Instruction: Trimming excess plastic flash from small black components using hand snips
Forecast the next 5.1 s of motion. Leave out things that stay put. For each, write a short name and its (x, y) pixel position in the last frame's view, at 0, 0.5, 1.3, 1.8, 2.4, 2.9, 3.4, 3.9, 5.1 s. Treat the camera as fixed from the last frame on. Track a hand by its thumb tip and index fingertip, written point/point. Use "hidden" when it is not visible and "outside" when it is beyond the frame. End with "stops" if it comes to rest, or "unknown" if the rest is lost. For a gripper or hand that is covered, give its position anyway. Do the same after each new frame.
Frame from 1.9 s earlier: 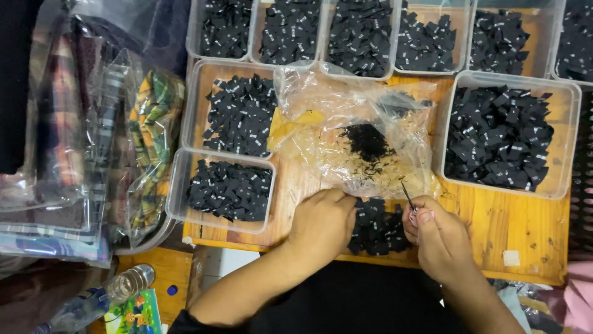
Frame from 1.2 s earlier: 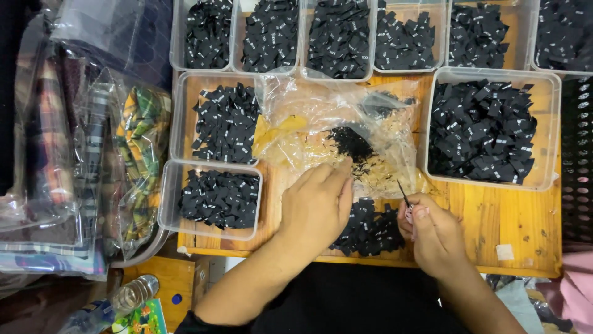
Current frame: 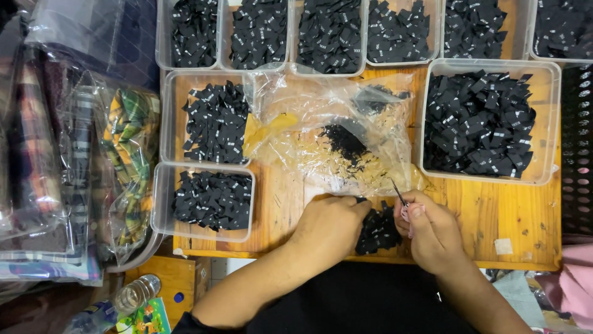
pink-handled thread snips: (404, 205) (406, 206) (406, 209) (404, 207) (399, 211) (391, 212) (389, 215) (385, 213) (372, 212)
small black label piece: hidden hidden hidden hidden hidden (330, 200) (331, 206) (337, 195) (350, 196)
left hand: (355, 221)/(362, 213) (360, 225)/(369, 226) (341, 177)/(353, 154) (314, 212)/(329, 197) (316, 219)/(320, 218) (329, 206)/(332, 189) (336, 203)/(329, 209) (347, 199)/(343, 192) (349, 200)/(344, 190)
right hand: (412, 206)/(394, 219) (414, 208)/(395, 221) (414, 210)/(395, 225) (412, 208)/(394, 221) (406, 212)/(389, 227) (399, 212)/(382, 227) (397, 215)/(378, 229) (392, 215)/(375, 229) (376, 219)/(373, 230)

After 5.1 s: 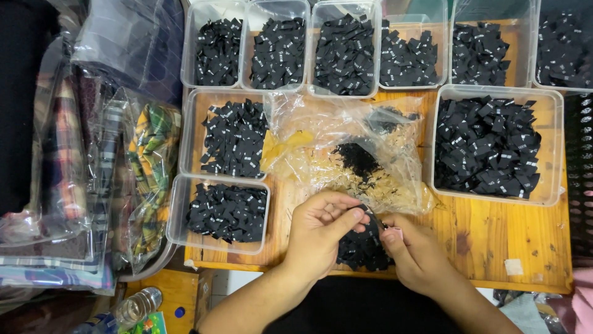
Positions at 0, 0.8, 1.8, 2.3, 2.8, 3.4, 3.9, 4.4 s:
pink-handled thread snips: (383, 225) (374, 218) (373, 212) (373, 210) (376, 210) (373, 209) (385, 210) (386, 211)
small black label piece: (362, 209) (359, 203) (359, 197) (359, 194) (359, 194) (359, 193) (357, 188) (352, 188)
left hand: (361, 212)/(356, 204) (360, 207)/(351, 188) (358, 201)/(349, 182) (358, 198)/(349, 181) (357, 198)/(349, 180) (358, 197)/(343, 183) (350, 193)/(352, 187) (346, 189)/(342, 185)
right hand: (387, 232)/(383, 243) (379, 227)/(376, 236) (378, 219)/(374, 225) (378, 217)/(376, 223) (382, 215)/(380, 232) (379, 215)/(377, 228) (391, 212)/(384, 232) (392, 214)/(385, 234)

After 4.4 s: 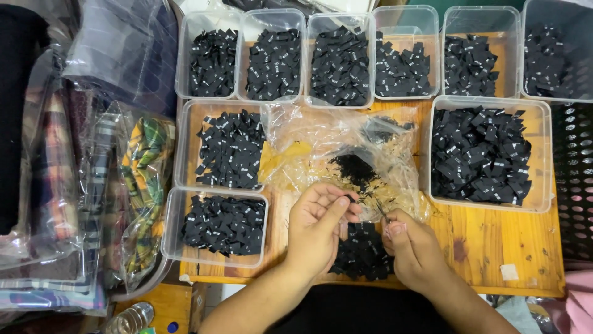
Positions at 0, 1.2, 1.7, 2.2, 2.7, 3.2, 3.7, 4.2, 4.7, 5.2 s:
pink-handled thread snips: (386, 220) (382, 220) (378, 220) (375, 218) (373, 218) (372, 218) (370, 218) (371, 218) (386, 217) (402, 218)
left hand: (346, 200)/(343, 195) (353, 204)/(350, 191) (354, 205)/(353, 199) (354, 205)/(346, 186) (355, 207)/(345, 186) (355, 208)/(346, 189) (354, 208)/(344, 193) (354, 206)/(345, 193) (348, 204)/(351, 188) (358, 216)/(359, 196)
right hand: (392, 223)/(386, 243) (388, 223)/(383, 242) (379, 228)/(375, 230) (377, 226)/(374, 226) (376, 224)/(372, 226) (377, 227)/(374, 229) (374, 228)/(370, 230) (374, 225)/(375, 234) (392, 221)/(384, 242) (408, 220)/(398, 241)

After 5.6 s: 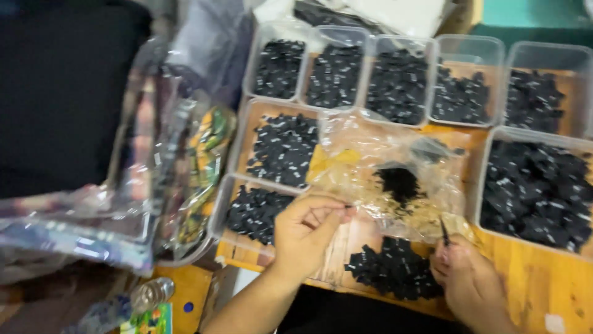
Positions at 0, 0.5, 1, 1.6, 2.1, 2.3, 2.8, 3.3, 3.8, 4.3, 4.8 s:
pink-handled thread snips: (447, 243) (444, 247) (440, 248) (446, 251) (448, 247) (449, 246) (443, 248) (439, 249) (427, 250) (422, 249) (420, 247)
left hand: (347, 214)/(343, 207) (284, 181)/(282, 166) (352, 257)/(373, 241) (369, 252)/(375, 251) (373, 254)/(378, 252) (384, 243)/(389, 236) (395, 234)/(405, 213) (392, 229)/(404, 218) (404, 234)/(408, 227) (402, 234)/(406, 232) (400, 230)/(403, 230)
right hand: (455, 242)/(443, 265) (451, 245)/(435, 264) (448, 251)/(432, 271) (453, 253)/(433, 266) (455, 249)/(434, 263) (456, 248)/(434, 263) (450, 250)/(432, 266) (445, 251)/(429, 267) (431, 258)/(421, 265) (421, 259)/(419, 252) (419, 255)/(416, 252)

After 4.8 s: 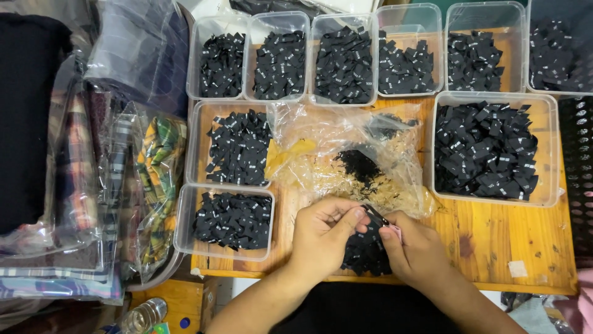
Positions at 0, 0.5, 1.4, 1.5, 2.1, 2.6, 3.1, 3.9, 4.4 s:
pink-handled thread snips: (385, 223) (384, 221) (377, 217) (378, 217) (379, 217) (379, 215) (398, 213) (400, 212) (394, 213)
small black label piece: (365, 208) (367, 208) (364, 204) (364, 204) (365, 205) (366, 201) (363, 196) (360, 207) (363, 200)
left hand: (360, 211)/(363, 210) (363, 211)/(368, 214) (360, 207)/(364, 211) (360, 207)/(364, 211) (362, 209)/(366, 213) (364, 207)/(368, 211) (360, 204)/(364, 192) (362, 210)/(365, 206) (365, 208)/(366, 194)
right hand: (385, 231)/(383, 228) (384, 229)/(380, 225) (383, 224)/(380, 228) (382, 224)/(382, 229) (384, 226)/(384, 230) (384, 222)/(383, 227) (405, 216)/(397, 231) (408, 214)/(400, 234) (401, 218)/(395, 235)

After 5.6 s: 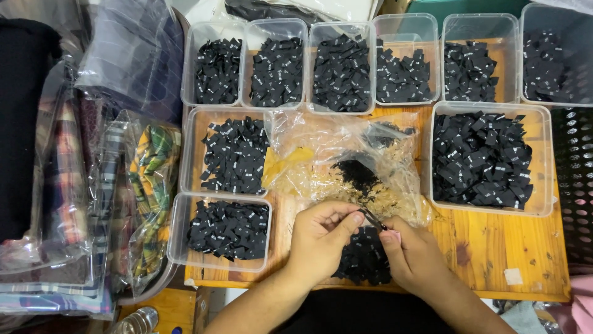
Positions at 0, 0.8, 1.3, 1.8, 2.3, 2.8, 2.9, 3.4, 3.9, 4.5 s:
small black label piece: (362, 212) (364, 213) (362, 211) (361, 210) (363, 214) (364, 214) (364, 214) (364, 214) (363, 213) (338, 215)
left hand: (361, 217)/(362, 212) (364, 218)/(363, 212) (360, 215)/(361, 212) (360, 215)/(361, 212) (363, 220)/(362, 215) (364, 220)/(363, 215) (363, 219)/(363, 215) (364, 220)/(364, 217) (364, 220)/(365, 211) (326, 213)/(345, 214)
right hand: (385, 234)/(383, 240) (384, 234)/(380, 235) (383, 232)/(380, 232) (389, 229)/(383, 237) (383, 232)/(380, 233) (387, 229)/(382, 241) (385, 231)/(378, 238) (382, 233)/(379, 235) (392, 229)/(384, 242) (400, 225)/(392, 247)

